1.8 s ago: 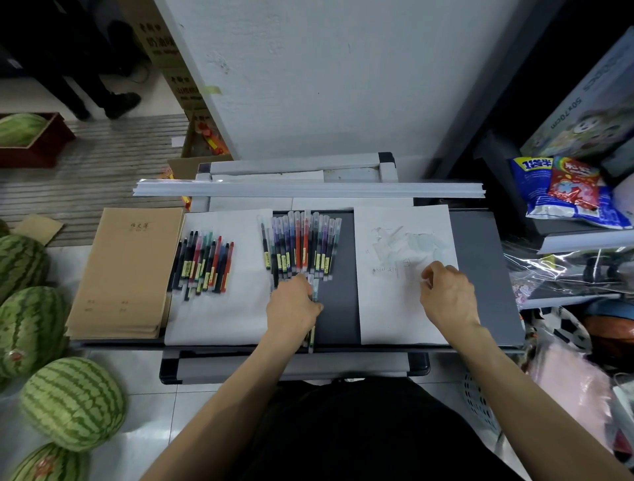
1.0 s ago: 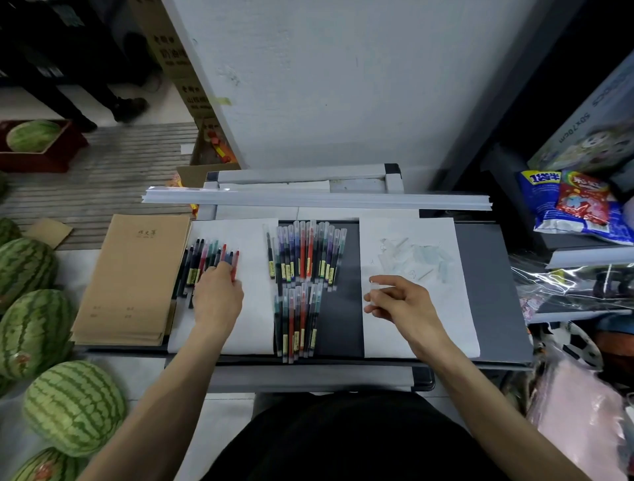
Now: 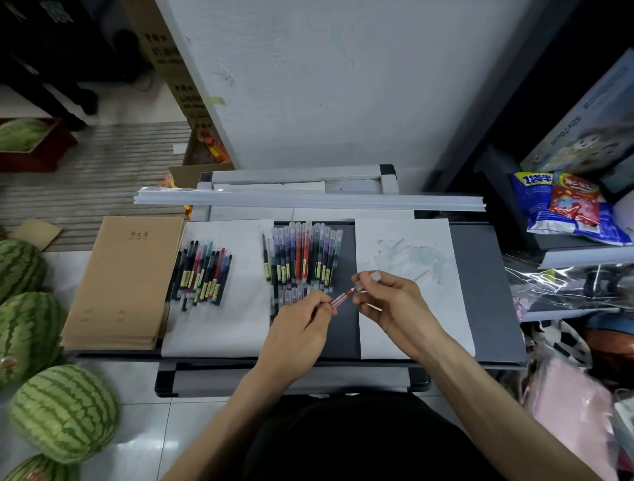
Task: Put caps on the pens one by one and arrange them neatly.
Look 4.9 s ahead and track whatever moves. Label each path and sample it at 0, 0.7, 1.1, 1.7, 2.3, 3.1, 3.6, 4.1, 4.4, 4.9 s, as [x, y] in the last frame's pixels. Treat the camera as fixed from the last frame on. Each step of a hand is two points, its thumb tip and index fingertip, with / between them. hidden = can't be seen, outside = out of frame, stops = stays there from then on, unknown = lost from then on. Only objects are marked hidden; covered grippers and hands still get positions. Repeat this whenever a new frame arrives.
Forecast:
red gel pen: [329, 306] [332, 314] [341, 320] [259, 314] [262, 324] [236, 341] stops
dark gel pen: [223, 280] [223, 280] [223, 280] [223, 280] [223, 280] [220, 275] [222, 279] [266, 300] [266, 306] [272, 308]
clear pen cap: [369, 280] [363, 289] [357, 286] [261, 299] [267, 305] [264, 296] [264, 296] hidden hidden hidden
clear pen cap: hidden hidden hidden hidden [401, 280] [356, 289] [325, 287] [315, 275] [315, 282] [328, 285]
left hand: [325, 301]/[335, 314] [330, 305]/[346, 317] [343, 306]/[356, 314] [259, 308]/[259, 311] [267, 314]/[263, 313] [222, 290]/[216, 283] [231, 283]/[230, 291] [267, 305]/[276, 315] [278, 305]/[282, 321] [281, 307]/[281, 323]
right hand: [361, 277]/[355, 285] [353, 288]/[345, 297] [349, 283]/[346, 292] [402, 292]/[404, 274] [421, 299]/[405, 289] [350, 285]/[348, 279] [324, 290]/[324, 282] [319, 278]/[316, 277] [319, 279]/[310, 282] [310, 287]/[312, 295]

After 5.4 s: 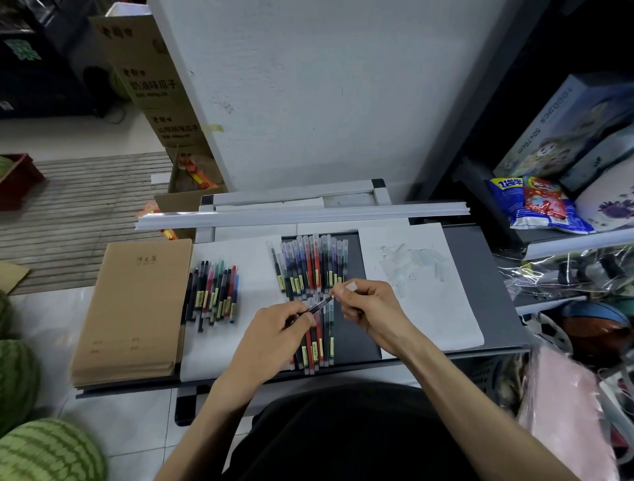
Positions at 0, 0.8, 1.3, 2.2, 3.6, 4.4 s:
dark gel pen: [307, 312] [316, 313] [277, 315] [284, 333] stops
blue gel pen: [235, 299] [235, 299] [235, 299] [237, 290] [325, 297] [325, 306]
clear pen cap: [346, 290] [342, 294] [289, 297] [276, 304] stops
clear pen cap: hidden hidden [379, 291] [350, 293] [350, 275] [344, 284]
left hand: [312, 312]/[313, 329] [321, 309]/[328, 328] [274, 317]/[281, 320] [258, 306]/[255, 306] [323, 301]/[327, 317] [329, 309]/[340, 320]
right hand: [335, 286]/[334, 300] [331, 292]/[332, 309] [375, 291]/[376, 288] [348, 291]/[352, 293] [356, 269]/[346, 266] [347, 283]/[342, 277]

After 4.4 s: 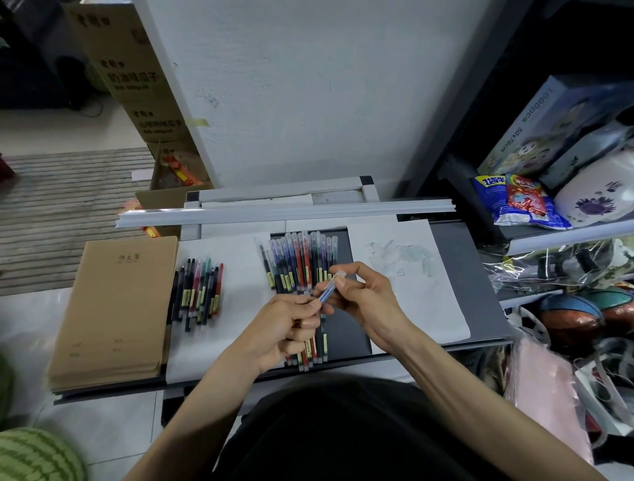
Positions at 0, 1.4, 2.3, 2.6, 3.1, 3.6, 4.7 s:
blue gel pen: [318, 301] [329, 324] stops
red gel pen: [218, 288] [227, 290] [273, 309] [294, 304] [304, 310] [323, 305] [342, 331]
clear pen cap: [335, 281] [327, 297] [327, 297] hidden hidden hidden hidden
clear pen cap: hidden hidden [349, 288] [334, 286] [335, 286] [345, 280] [334, 297]
left hand: [319, 306]/[331, 317] [225, 298]/[218, 310] [281, 303]/[288, 312] [300, 300]/[309, 312] [307, 303]/[318, 314] [331, 299]/[340, 315] [212, 300]/[209, 305]
right hand: [338, 279]/[332, 273] [328, 298]/[340, 313] [353, 287]/[344, 276] [333, 285]/[330, 284] [328, 285]/[319, 291] [337, 284]/[327, 295] [329, 301]/[346, 314]

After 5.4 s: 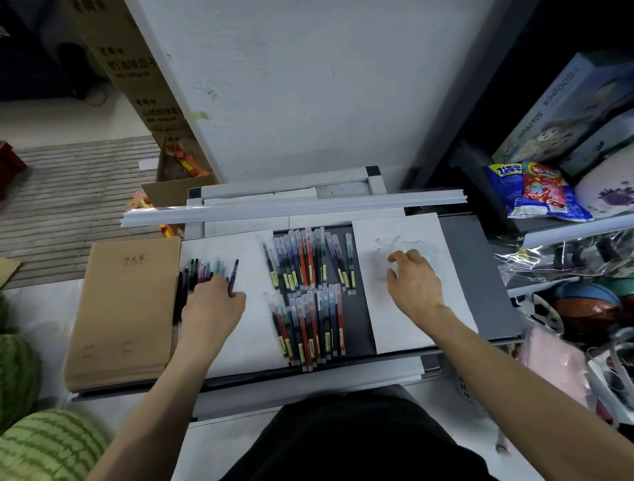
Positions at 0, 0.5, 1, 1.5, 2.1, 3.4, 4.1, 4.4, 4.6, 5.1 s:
black gel pen: [231, 285] [296, 286] [356, 304] [408, 299] [403, 301] [359, 322] [353, 319] stops
clear pen cap: hidden [390, 261] [386, 276] [398, 269] [407, 271] [355, 306] [349, 289] stops
clear pen cap: hidden hidden hidden hidden hidden hidden [403, 264] [407, 269] [411, 270] [393, 278]
left hand: [230, 297]/[222, 303] [280, 297]/[281, 315] [321, 313]/[325, 332] [366, 297]/[373, 321] [376, 297]/[366, 327] [351, 319]/[343, 333] [351, 301]/[343, 312] [329, 294]/[321, 310] [271, 289]/[267, 297] [227, 314]/[228, 324]
right hand: [395, 270]/[394, 261] [402, 274]/[394, 261] [388, 280]/[386, 275] [395, 276]/[390, 273] [397, 278]/[392, 274] [419, 276]/[412, 264] [417, 273]/[405, 263] [413, 271]/[409, 270] [415, 276]/[408, 270] [393, 287]/[385, 274]

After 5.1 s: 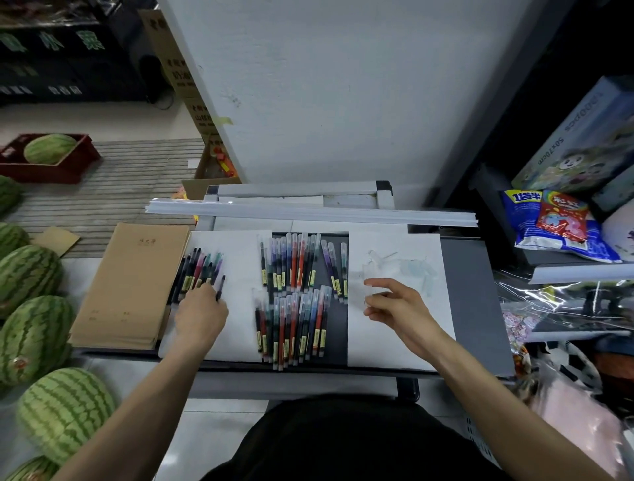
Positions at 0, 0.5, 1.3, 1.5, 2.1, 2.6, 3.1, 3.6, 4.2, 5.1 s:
dark gel pen: [218, 294] [293, 306] [321, 320] [323, 328] [336, 336] [335, 330] [333, 324] stops
purple gel pen: hidden [216, 281] [216, 281] [216, 281] [216, 281] [216, 281] [216, 281] [221, 274] [221, 284] [334, 307]
clear pen cap: [369, 291] [357, 287] [351, 308] [350, 315] [340, 313] [334, 300] [334, 298] [334, 298] [334, 298] hidden
clear pen cap: hidden hidden hidden hidden hidden [429, 292] [423, 296] [383, 300] [379, 289] [356, 293]
left hand: [213, 302]/[211, 311] [300, 298]/[308, 305] [322, 317]/[325, 329] [330, 323]/[338, 337] [338, 328]/[322, 343] [332, 312]/[322, 323] [296, 286]/[292, 303] [218, 290]/[214, 280] [216, 292]/[217, 296] [332, 305]/[338, 321]
right hand: [368, 300]/[364, 286] [363, 281]/[354, 279] [342, 313]/[339, 318] [341, 321]/[340, 325] [415, 297]/[415, 288] [433, 297]/[432, 293] [423, 305]/[420, 291] [386, 302]/[383, 300] [379, 292]/[381, 298] [365, 281]/[350, 287]

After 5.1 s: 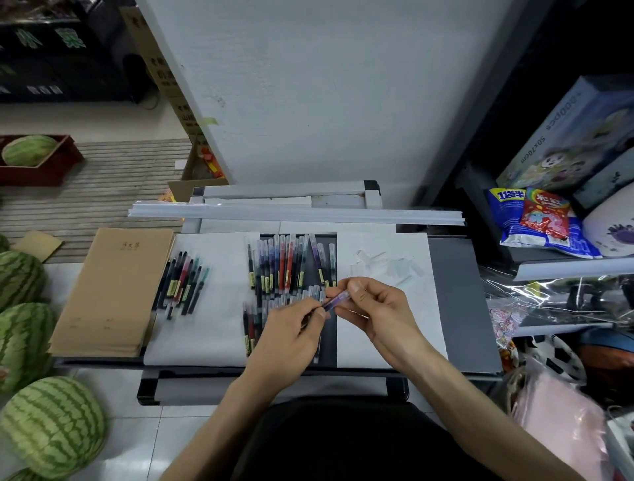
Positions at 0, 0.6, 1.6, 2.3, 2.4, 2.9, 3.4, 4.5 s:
purple gel pen: [320, 310] [329, 333] [322, 329] [317, 324] [317, 324] [317, 324] hidden hidden
green gel pen: [198, 291] [198, 291] [198, 291] [202, 281] [203, 286] [235, 274] [319, 306] [330, 331]
clear pen cap: [343, 296] [338, 306] [326, 299] [323, 297] [323, 297] [323, 297] hidden hidden
clear pen cap: hidden hidden [405, 291] [363, 294] [362, 295] [364, 292] [353, 287] [348, 302]
left hand: [320, 308]/[326, 324] [330, 324]/[332, 344] [322, 314]/[316, 324] [199, 294]/[195, 286] [198, 294]/[195, 290] [241, 271]/[248, 273] [327, 303]/[328, 314] [336, 313]/[350, 327]
right hand: [352, 283]/[337, 289] [340, 291]/[328, 302] [410, 299]/[407, 290] [367, 300]/[361, 296] [366, 300]/[359, 297] [366, 291]/[358, 290] [361, 280]/[348, 286] [351, 291]/[344, 302]

